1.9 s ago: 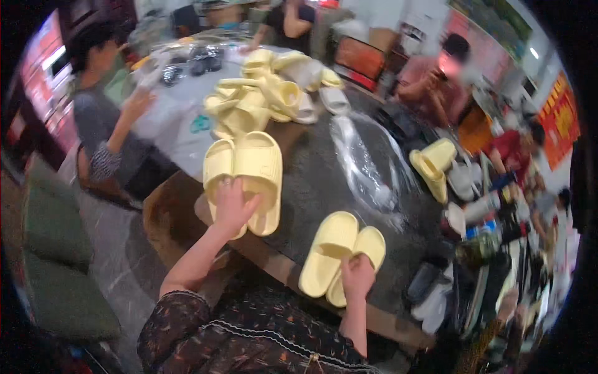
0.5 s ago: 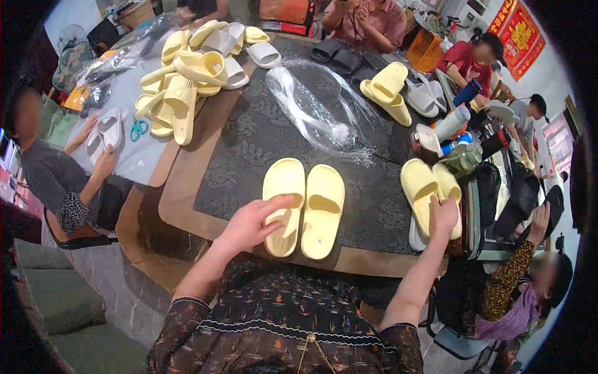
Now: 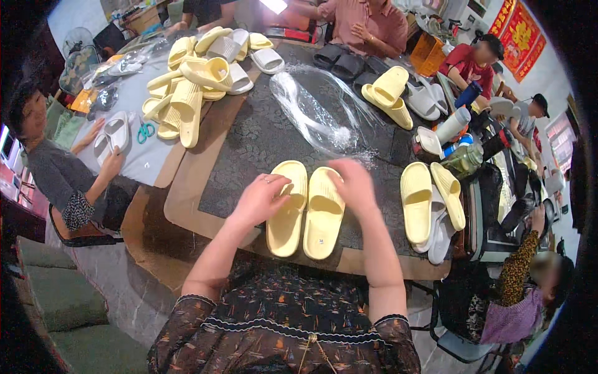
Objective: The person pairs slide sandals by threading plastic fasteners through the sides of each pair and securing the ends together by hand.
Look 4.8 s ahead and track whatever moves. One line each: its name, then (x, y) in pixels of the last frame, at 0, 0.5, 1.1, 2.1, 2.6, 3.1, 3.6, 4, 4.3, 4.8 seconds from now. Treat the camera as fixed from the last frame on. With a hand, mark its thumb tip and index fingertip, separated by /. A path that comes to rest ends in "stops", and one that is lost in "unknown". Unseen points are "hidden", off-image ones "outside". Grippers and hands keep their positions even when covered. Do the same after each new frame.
clear plastic fastener: hidden hidden (334, 173) (332, 167) (338, 174) (329, 172) (327, 174) (329, 171) (321, 170) (323, 166)
left hand: (285, 198)/(287, 182) (307, 189)/(301, 169) (324, 174)/(324, 172) (326, 163)/(322, 156) (331, 175)/(327, 165) (322, 173)/(320, 171) (324, 176)/(326, 168) (324, 172)/(325, 171) (316, 163)/(318, 163) (315, 158)/(317, 157)
right hand: (331, 173)/(333, 164) (323, 164)/(322, 161) (344, 176)/(344, 171) (341, 173)/(341, 175) (344, 173)/(344, 174) (338, 171)/(337, 172) (328, 178)/(329, 177) (329, 177)/(329, 175) (328, 178)/(328, 179) (331, 174)/(331, 174)

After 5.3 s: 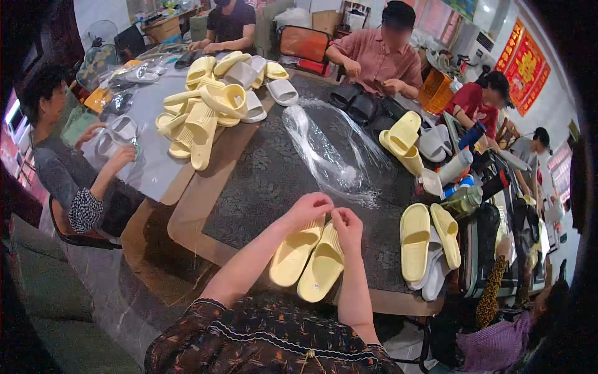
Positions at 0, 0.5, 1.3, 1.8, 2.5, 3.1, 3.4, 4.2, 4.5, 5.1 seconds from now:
yellow slide sandal: (296, 251) (296, 251) (296, 251) (296, 251) (296, 239) (345, 250) (417, 245) (441, 230) stops
yellow slide sandal: (322, 262) (322, 262) (322, 262) (322, 262) (326, 255) (380, 255) (449, 255) stops
yellow slide sandal: (222, 98) (222, 98) (222, 98) (222, 98) (219, 88) (268, 184) (317, 244) (333, 246) (327, 256) (322, 258)
yellow slide sandal: hidden hidden hidden hidden hidden (231, 184) (279, 201) (289, 210) (290, 257) (286, 266)
left hand: (331, 207)/(331, 207) (328, 202)/(328, 202) (326, 194)/(326, 195) (281, 162)/(276, 153) (202, 109)/(202, 100) (244, 228)/(233, 201) (289, 270)/(283, 244) (279, 217)/(278, 192) (284, 255)/(273, 240) (313, 218)/(307, 215)
right hand: (334, 213)/(334, 213) (337, 212)/(338, 216) (348, 211)/(352, 207) (314, 261)/(322, 255) (306, 248)/(322, 252) (357, 254)/(363, 267) (427, 252)/(426, 264) (351, 247)/(360, 226) (346, 252)/(347, 233) (345, 258)/(346, 236)

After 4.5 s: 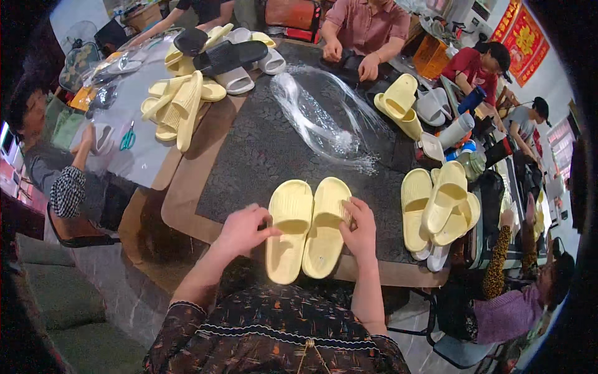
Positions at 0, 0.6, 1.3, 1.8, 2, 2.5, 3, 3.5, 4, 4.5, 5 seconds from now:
clear plastic fastener: hidden (311, 185) (321, 177) (325, 177) (322, 179) (325, 178) (321, 178) (317, 181) (321, 180) (323, 181) (318, 182)
left hand: (280, 229)/(268, 214) (309, 188)/(303, 185) (316, 180)/(314, 172) (318, 180)/(315, 175) (317, 181)/(315, 176) (317, 181)/(315, 176) (314, 182)/(313, 177) stops
right hand: (346, 222)/(346, 202) (345, 229)/(346, 205) (324, 177)/(323, 178) (331, 176)/(329, 177) (327, 177)/(326, 178) (333, 176)/(331, 178) (326, 177)/(324, 178) (324, 180)/(322, 183) (328, 179)/(326, 181) (331, 179)/(329, 180) (324, 182)/(323, 183)

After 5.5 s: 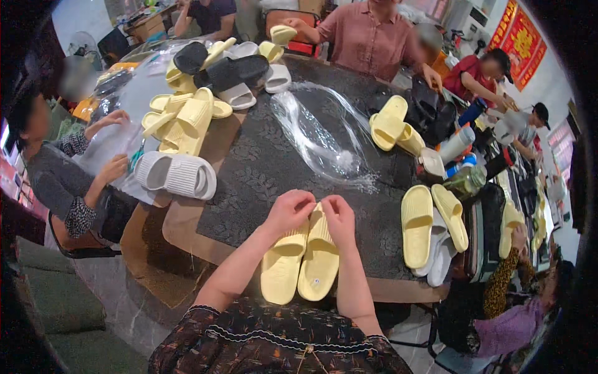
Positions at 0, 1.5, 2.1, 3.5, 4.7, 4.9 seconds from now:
yellow slide sandal: (320, 254) (323, 245) (419, 227) (464, 238) stops
yellow slide sandal: (283, 259) (283, 259) (374, 232) (445, 219) stops
light gray slide sandal: (188, 176) (188, 176) (188, 176) (186, 176) (288, 244) (289, 248)
light gray slide sandal: (154, 170) (154, 170) (154, 170) (152, 171) (283, 200) (309, 205)
clear plastic fastener: (319, 202) (310, 192) hidden hidden hidden hidden
left hand: (314, 205)/(312, 202) (301, 193)/(301, 195) (300, 201)/(302, 199) (220, 188)/(207, 164) (284, 290)/(306, 281) (263, 292)/(288, 285)
right hand: (325, 201)/(324, 203) (297, 258)/(313, 255) (398, 240)/(405, 240) (494, 358)/(506, 351) outside (314, 245)/(332, 202)

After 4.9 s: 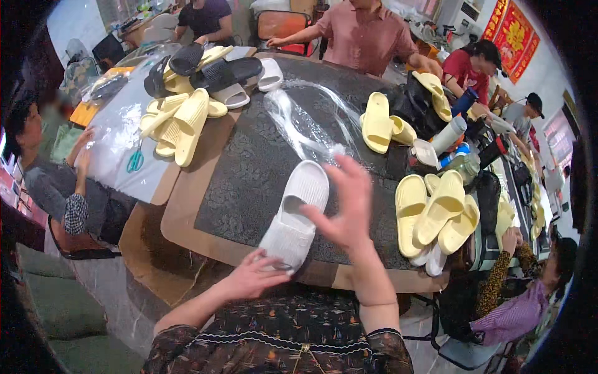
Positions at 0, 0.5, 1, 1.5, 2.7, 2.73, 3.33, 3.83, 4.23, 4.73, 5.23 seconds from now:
light gray slide sandal: (287, 239) (261, 213) (269, 216) (295, 231) (293, 231) (294, 231) stops
light gray slide sandal: (305, 194) (320, 210) (360, 227) (335, 236) stops
clear plastic fastener: hidden hidden hidden (364, 186) (368, 189) (372, 191) (339, 215) (298, 242) (294, 240) (293, 219) (292, 214)
left hand: (263, 285)/(287, 276) (271, 231)/(237, 205) (257, 213)/(249, 186) (290, 226)/(299, 203) (290, 226)/(299, 203) (289, 226)/(299, 204) (293, 227)/(297, 201) (292, 234)/(292, 233) (279, 208)/(277, 204) (290, 203)/(288, 200) (291, 197)/(289, 196)
right hand: (310, 230)/(326, 186) (294, 227)/(325, 205) (365, 233)/(383, 206) (359, 192)/(364, 191) (383, 188)/(382, 190) (386, 188)/(384, 189) (419, 262)/(418, 268) (301, 249)/(306, 250) (305, 265)/(311, 268) (291, 237)/(296, 241) (289, 233)/(295, 236)

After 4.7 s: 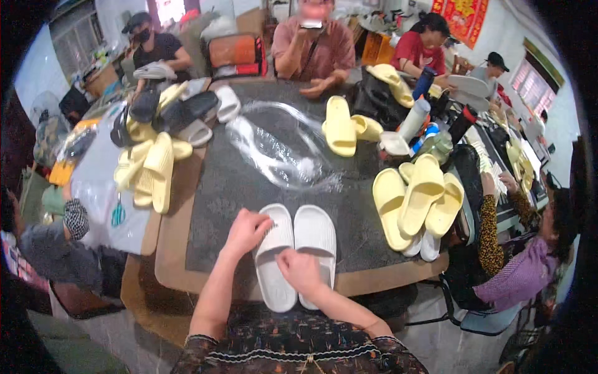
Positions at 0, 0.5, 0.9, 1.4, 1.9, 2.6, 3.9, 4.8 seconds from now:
clear plastic fastener: (277, 239) (275, 235) (276, 236) (277, 236) (280, 242) (342, 243) (320, 245) (310, 231)
left hand: (270, 225)/(268, 222) (270, 219)/(269, 218) (270, 220)/(268, 220) (271, 218)/(268, 220) (273, 217)/(271, 212) (258, 203)/(258, 202) (320, 231)/(322, 226) (308, 203)/(311, 197)
right hand: (278, 257)/(285, 260) (276, 254)/(282, 255) (278, 256)/(282, 257) (279, 256)/(283, 255) (286, 265)/(288, 260) (385, 242)/(384, 241) (316, 253)/(316, 249) (314, 267)/(313, 259)

